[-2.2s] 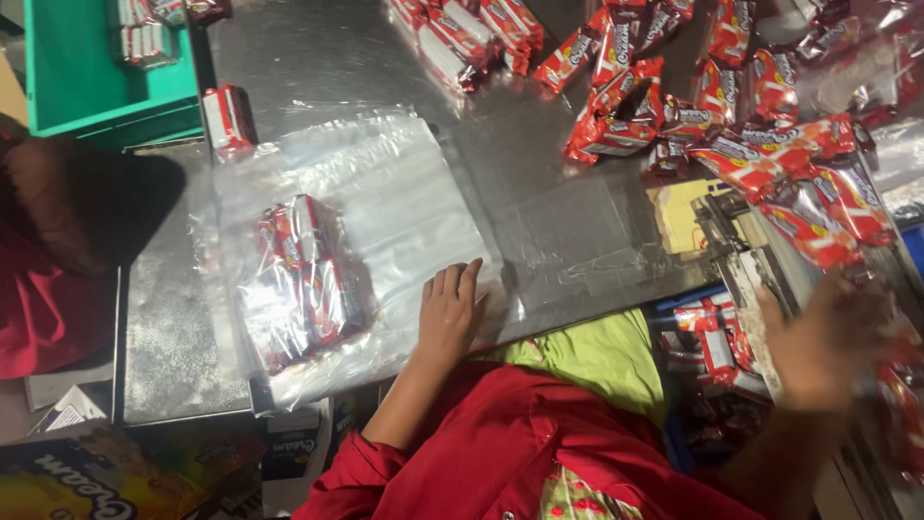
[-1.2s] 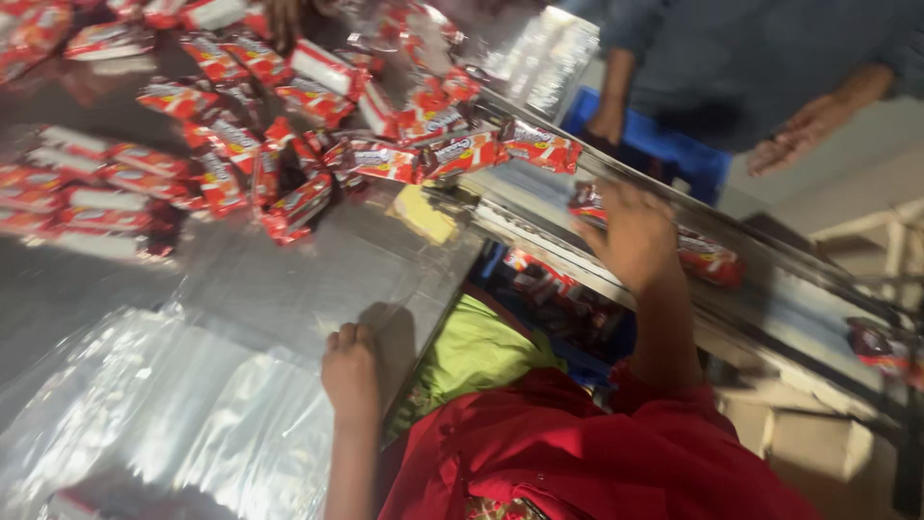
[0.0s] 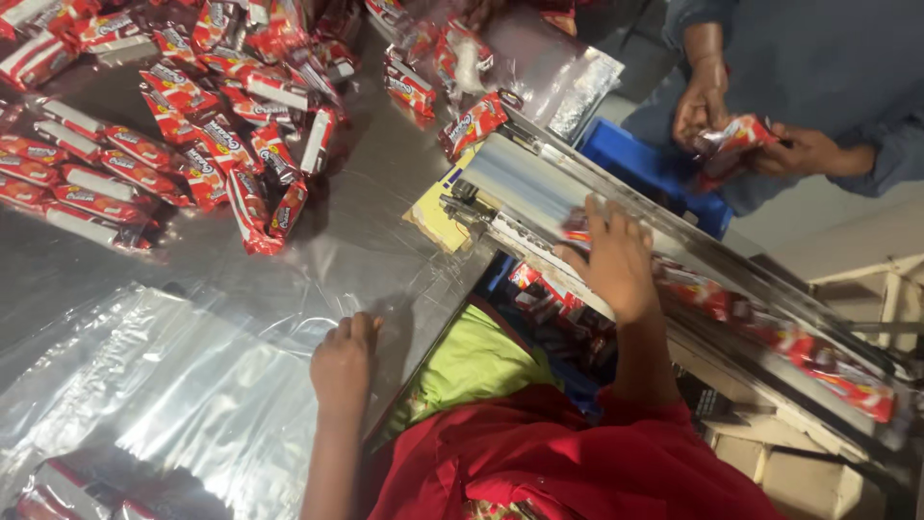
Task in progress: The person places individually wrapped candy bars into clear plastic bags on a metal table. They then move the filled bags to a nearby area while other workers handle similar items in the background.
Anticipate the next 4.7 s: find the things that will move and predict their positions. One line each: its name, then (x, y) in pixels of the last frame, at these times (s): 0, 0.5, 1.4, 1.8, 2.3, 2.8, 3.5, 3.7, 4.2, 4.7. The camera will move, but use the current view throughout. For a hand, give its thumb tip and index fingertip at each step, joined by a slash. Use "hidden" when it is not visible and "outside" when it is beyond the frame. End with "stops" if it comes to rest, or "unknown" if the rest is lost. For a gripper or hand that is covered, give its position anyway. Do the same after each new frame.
joined pair of red candy bars: hidden hidden hidden (305, 142) (347, 171) (349, 186) (362, 54) (340, 8) (352, 57) (321, 180)
left hand: (375, 329)/(360, 329) (359, 328)/(354, 314) (381, 339)/(367, 322) (378, 336)/(363, 320) (374, 334)/(360, 321) (375, 332)/(360, 319) (376, 336)/(364, 314) stops
right hand: (557, 242)/(591, 188) (436, 92)/(459, 61) (270, 222)/(222, 197) (323, 168)/(302, 106) (356, 225)/(360, 158) (352, 225)/(336, 164) (347, 47)/(365, 0) (342, 27)/outside (317, 48)/(342, 81) (349, 182)/(349, 154)

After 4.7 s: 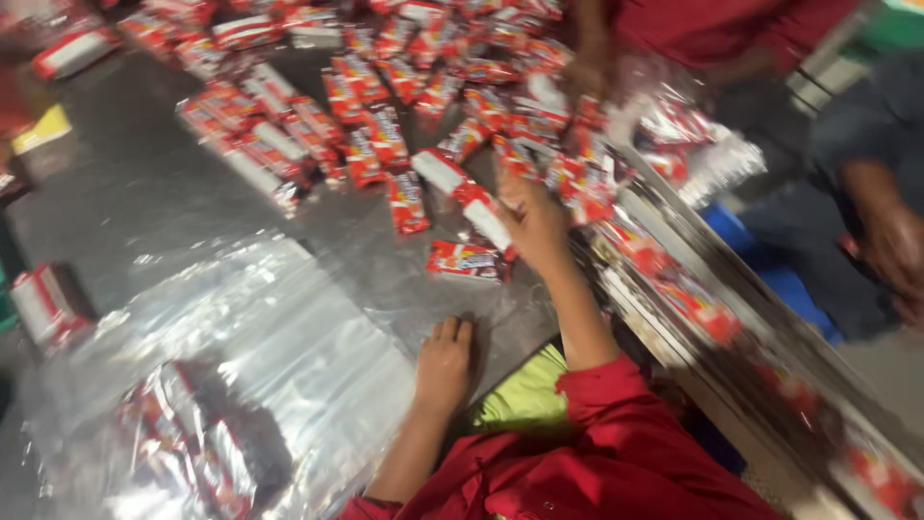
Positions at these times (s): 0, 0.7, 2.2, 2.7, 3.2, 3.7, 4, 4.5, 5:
clear plastic bag: (462, 296) (462, 296) (462, 296) (455, 307) (437, 323) (435, 323) (421, 323) (438, 300) (426, 306)
joined pair of red candy bars: (465, 198) (452, 215) stops
bunch of red candy bars: hidden hidden (664, 228) (515, 245) (445, 329) (456, 338) (448, 331) (450, 304) (450, 304)
bunch of red candy bars: hidden hidden hidden hidden hidden hidden hidden (759, 327) (692, 261)
left hand: (469, 347)/(467, 324) (467, 346)/(477, 320) (466, 345)/(473, 326) (476, 338)/(469, 327) (472, 328)/(467, 322) (409, 393)/(408, 383) (456, 392)/(428, 381) (456, 364)/(443, 354) (451, 367)/(433, 359)
right hand: (497, 208)/(506, 184) (718, 341)/(728, 315) (648, 265)/(698, 215) (528, 278)/(546, 225) (469, 361)/(460, 334) (463, 360)/(465, 330) (451, 363)/(461, 316) (668, 308)/(699, 271) (682, 283)/(710, 243)

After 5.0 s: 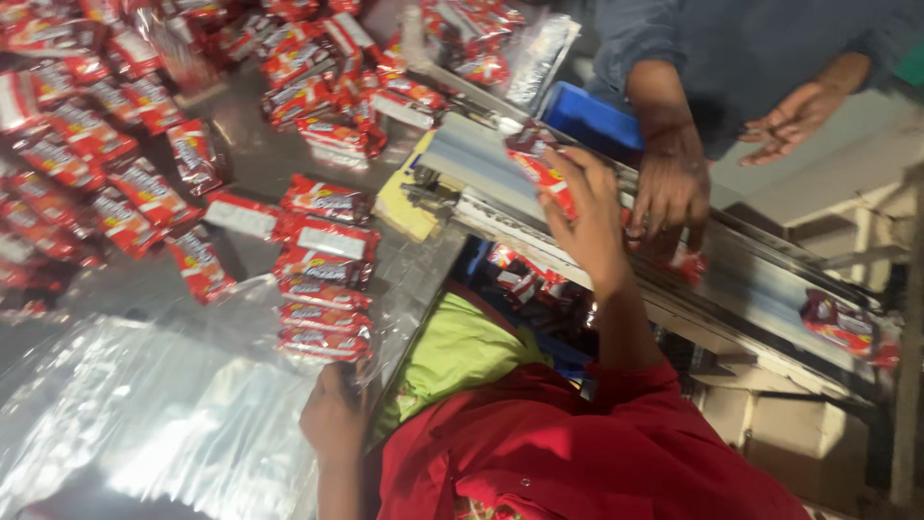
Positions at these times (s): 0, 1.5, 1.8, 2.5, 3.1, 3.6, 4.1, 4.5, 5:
bunch of red candy bars: (325, 319) (278, 331) stops
bunch of red candy bars: (546, 170) (295, 275) (312, 277) stops
bunch of red candy bars: hidden hidden hidden hidden hidden hidden (529, 132) (455, 112) (497, 42)
left hand: (365, 370)/(344, 371) (434, 380)/(435, 362) (353, 360)/(343, 353) (363, 342)/(357, 329) (366, 340)/(360, 325) (364, 339)/(361, 326) stops
right hand: (538, 201)/(544, 152) (326, 368)/(336, 283) (426, 407)/(393, 388) (550, 195)/(559, 150) (489, 122)/(514, 73) (493, 163)/(499, 114) (525, 163)/(542, 112) (451, 153)/(467, 87) (478, 64)/(519, 27)

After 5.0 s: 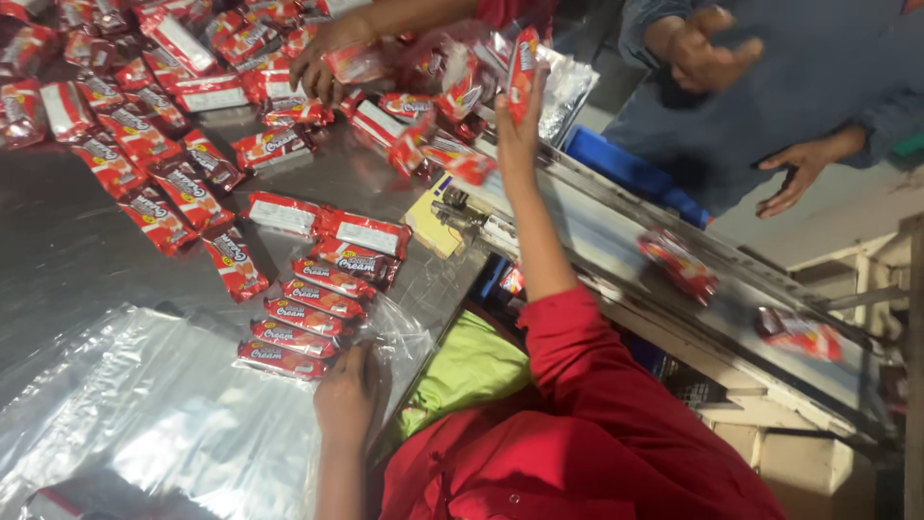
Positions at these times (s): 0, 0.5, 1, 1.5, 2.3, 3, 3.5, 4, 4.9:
clear plastic bag: (321, 325) (328, 326) (332, 323) (317, 313) (307, 306) (310, 309) (301, 307) (262, 304) (206, 143)
bunch of red candy bars: (293, 338) (293, 338) (293, 338) (270, 332) (270, 321) (270, 321) (270, 321) (226, 316) (138, 177)
bunch of red candy bars: (328, 289) (328, 289) (328, 289) (282, 282) (296, 267) (296, 267) (296, 267) (240, 258) (130, 124)
bunch of red candy bars: (521, 75) (524, 172) (440, 400) (366, 307) (369, 308) (369, 308) (369, 308) (330, 284) (207, 116)
bunch of red candy bars: hidden hidden hidden hidden (521, 186) (498, 197) (429, 334) (328, 345) (230, 164)
left hand: (373, 356)/(369, 344) (374, 359)/(368, 346) (340, 354)/(344, 348) (408, 369)/(403, 355) (387, 359)/(349, 354) (388, 360)/(357, 354) (359, 359)/(353, 360) (358, 382)/(351, 372) (317, 445)/(290, 425)
right hand: (501, 95)/(540, 63) (520, 210)/(529, 147) (468, 347)/(431, 304) (377, 316)/(375, 289) (535, 207)/(534, 163) (531, 227)/(515, 177) (472, 334)/(437, 302) (365, 368)/(354, 324) (246, 211)/(230, 164)

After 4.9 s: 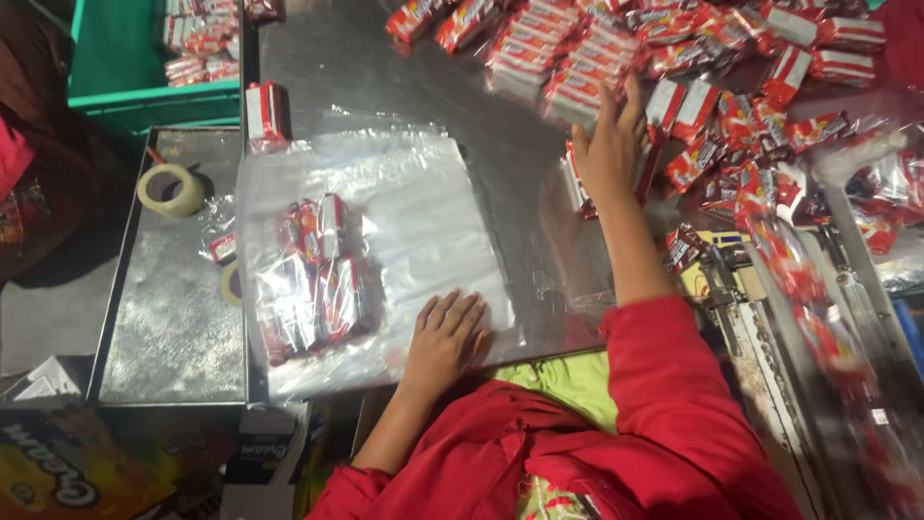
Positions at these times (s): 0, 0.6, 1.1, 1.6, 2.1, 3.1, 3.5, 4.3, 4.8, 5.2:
clear plastic bag: (563, 65) (541, 53) stops
clear plastic bag: (498, 274) (502, 254) (494, 239) (504, 241) (514, 248) (516, 259) (542, 266) (530, 252) stops
joined pair of red candy bars: (653, 137) (653, 137) (653, 137) (653, 137) (653, 137) (653, 137) (653, 137) (609, 88) (620, 174) (642, 187)
bunch of red candy bars: (546, 17) (530, 19) (518, 20) stops
bunch of red candy bars: (603, 46) (585, 38) stops
bunch of red candy bars: hidden hidden hidden hidden hidden (656, 251) (621, 189) (624, 77) (652, 180) (610, 265)
left hand: (483, 333)/(482, 303) (496, 346)/(501, 332) (477, 342)/(495, 324) (489, 325)/(501, 306) (478, 334)/(485, 311) (538, 333)/(536, 310) (498, 336)/(510, 309) (512, 332)/(501, 314) (513, 313)/(512, 298) (530, 309)/(542, 292)
right hand: (579, 136)/(607, 94) (621, 370)/(622, 341) (833, 376)/(848, 348) (874, 439)/outside (693, 176)/(712, 149) (664, 283)/(686, 257) (606, 207)/(638, 171) (585, 131)/(626, 68) (613, 216)/(664, 167) (602, 302)/(644, 253)

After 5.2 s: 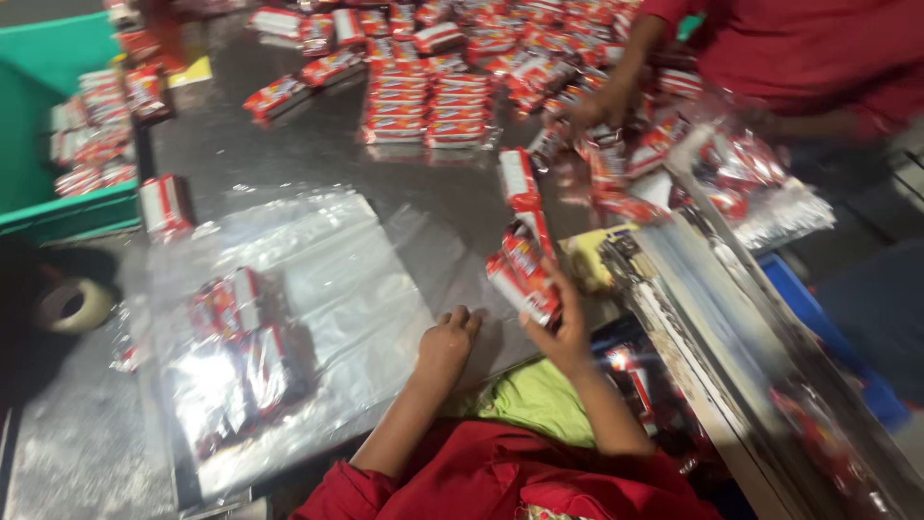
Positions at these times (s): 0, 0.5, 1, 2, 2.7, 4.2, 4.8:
clear plastic bag: (455, 282) (455, 282) (455, 282) (476, 278) (461, 267) stops
bunch of red candy bars: (523, 277) (655, 311) (746, 259) (494, 315) (490, 275) (482, 267) (469, 244)
bunch of red candy bars: hidden hidden hidden hidden hidden (494, 359) (452, 289)
left hand: (466, 335)/(474, 316) (487, 332)/(495, 314) (488, 330)/(493, 315) (441, 310)/(436, 301) (497, 341)/(471, 321) (453, 301)/(454, 307) (493, 333)/(487, 317)
right hand: (524, 313)/(549, 261) (633, 354)/(670, 319) (711, 309)/(759, 252) (492, 317)/(496, 292) (484, 342)/(515, 297) (508, 364)/(498, 333) (489, 346)/(512, 289)

